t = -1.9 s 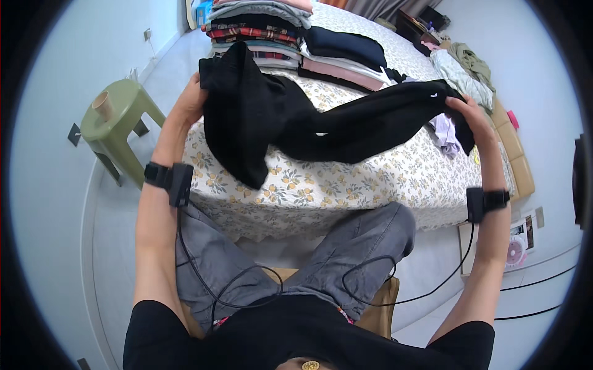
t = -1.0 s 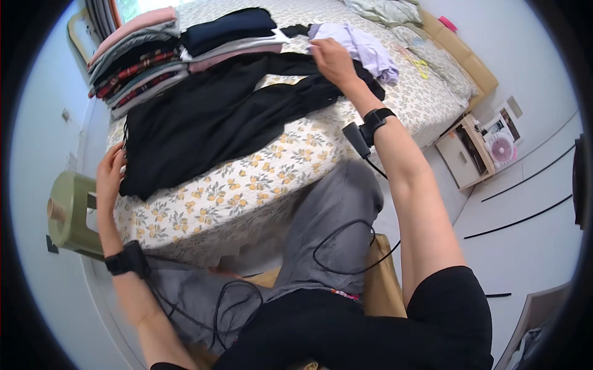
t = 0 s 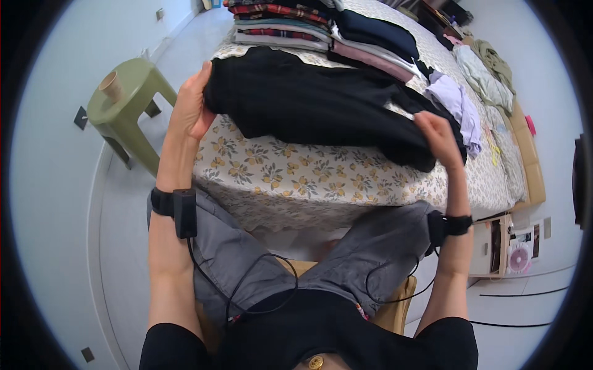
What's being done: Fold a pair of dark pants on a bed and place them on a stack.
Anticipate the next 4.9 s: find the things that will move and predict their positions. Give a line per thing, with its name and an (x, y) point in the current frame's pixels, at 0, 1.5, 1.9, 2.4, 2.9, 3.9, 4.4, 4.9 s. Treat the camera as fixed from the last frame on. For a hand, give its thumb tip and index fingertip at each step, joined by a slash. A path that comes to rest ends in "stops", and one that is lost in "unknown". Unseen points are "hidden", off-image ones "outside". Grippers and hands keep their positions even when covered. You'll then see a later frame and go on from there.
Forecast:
black drawstring pants: (320, 106) (332, 157) (326, 125) (315, 129) (330, 130) (333, 137) (337, 134) (321, 135)
left hand: (211, 63)/(228, 64) (257, 159)/(258, 147) (242, 145)/(242, 144) (233, 142)/(216, 140) (170, 110)/(181, 113) (243, 86)/(224, 89) (204, 77)/(190, 70) unknown
right hand: (414, 114)/(415, 125) (255, 98)/(258, 87) (276, 17)/(280, 17) (260, 45)/(262, 32) (259, 108)/(260, 83) (305, 77)/(306, 69) (374, 103)/(369, 100) (456, 152)/(453, 160)

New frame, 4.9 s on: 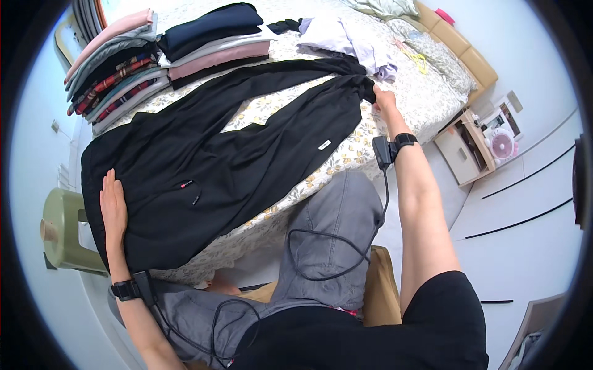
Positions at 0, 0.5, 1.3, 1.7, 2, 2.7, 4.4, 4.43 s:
black drawstring pants: (227, 153) (245, 137) (258, 138) (235, 149) (237, 147) (255, 138) (229, 158) (229, 159)
right hand: (372, 86)/(374, 96) (425, 67)/(420, 66) (421, 82)/(420, 83) (417, 106)/(418, 117) (408, 86)/(408, 90) (414, 110)/(416, 114) (376, 97)/(379, 86) (370, 94)/(372, 82)

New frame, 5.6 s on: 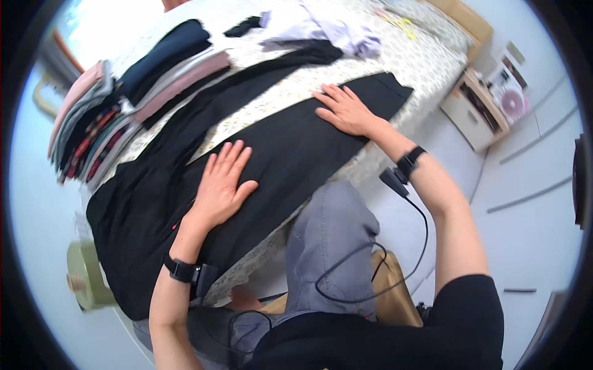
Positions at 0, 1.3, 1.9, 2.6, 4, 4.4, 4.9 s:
black drawstring pants: (218, 157) (234, 169) (231, 171) (240, 161) (254, 139) (232, 160) (221, 180)
left hand: (250, 182)/(245, 150) (194, 163)/(188, 145) (194, 165)/(186, 146) (184, 99)/(182, 99) (333, 57)/(326, 50) (324, 62)/(322, 61) (109, 193)/(105, 183)

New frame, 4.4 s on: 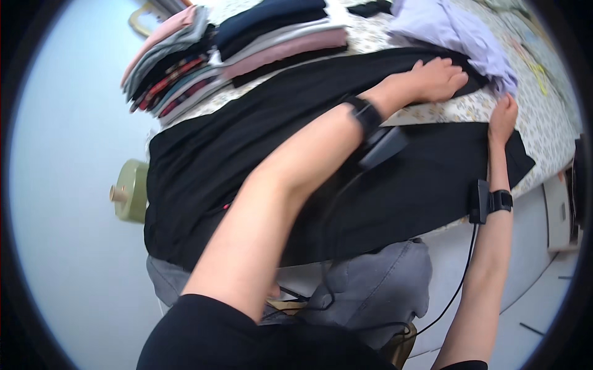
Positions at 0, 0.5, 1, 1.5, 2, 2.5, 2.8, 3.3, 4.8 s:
black drawstring pants: (320, 153) (302, 164) (313, 165) (296, 164) (251, 181) (262, 182) (253, 212) (279, 180) (303, 170)
left hand: (458, 84)/(456, 81) (182, 134)/(181, 123) (173, 123)/(172, 124) (179, 140)/(178, 126) (178, 262)/(166, 231) (150, 243)/(148, 235) (140, 257)/(140, 259) (111, 195)/(116, 186) (153, 191)/(162, 191)
right hand: (507, 97)/(508, 93) (508, 97)/(510, 95) (510, 99)/(512, 97) (503, 93)/(507, 92) (470, 213)/(485, 165) (519, 175)/(514, 158) (548, 170)/(545, 163) (536, 99)/(537, 101) (534, 140)/(534, 137)

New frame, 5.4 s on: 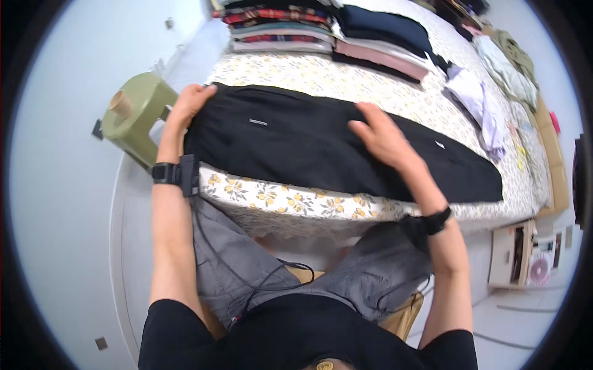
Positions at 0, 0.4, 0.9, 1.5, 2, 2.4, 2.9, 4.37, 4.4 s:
black drawstring pants: (338, 146) (341, 146) (366, 145) (376, 147) (375, 148) (391, 142) (369, 135) (363, 139) (361, 136)
left hand: (215, 87)/(211, 99) (185, 83)/(177, 81) (265, 115)/(265, 92) (259, 104)/(257, 84) (395, 116)/(393, 108) (403, 99)/(398, 98) (439, 167)/(432, 167) (432, 174)/(430, 174) (423, 162)/(421, 161)

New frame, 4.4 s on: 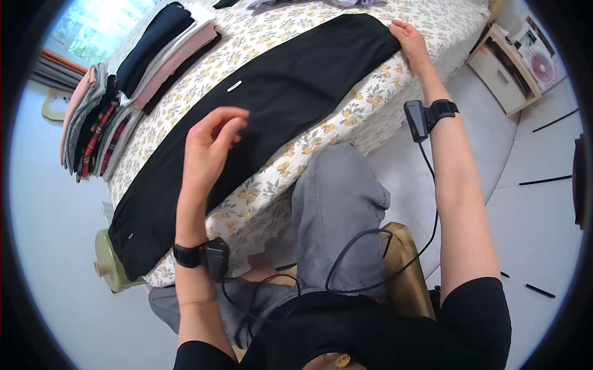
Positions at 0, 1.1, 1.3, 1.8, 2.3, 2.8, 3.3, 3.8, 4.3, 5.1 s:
left hand: (242, 123)/(246, 121) (266, 148)/(262, 118) (277, 160)/(281, 134) unknown
right hand: (390, 26)/(390, 22) (392, 27)/(391, 22) (392, 30)/(392, 23) (325, 71)/(328, 43) (318, 45)/(319, 34) (370, 28)/(383, 21) (338, 40)/(344, 41) (398, 2)/(399, 3) (352, 36)/(353, 35) (369, 26)/(372, 18)

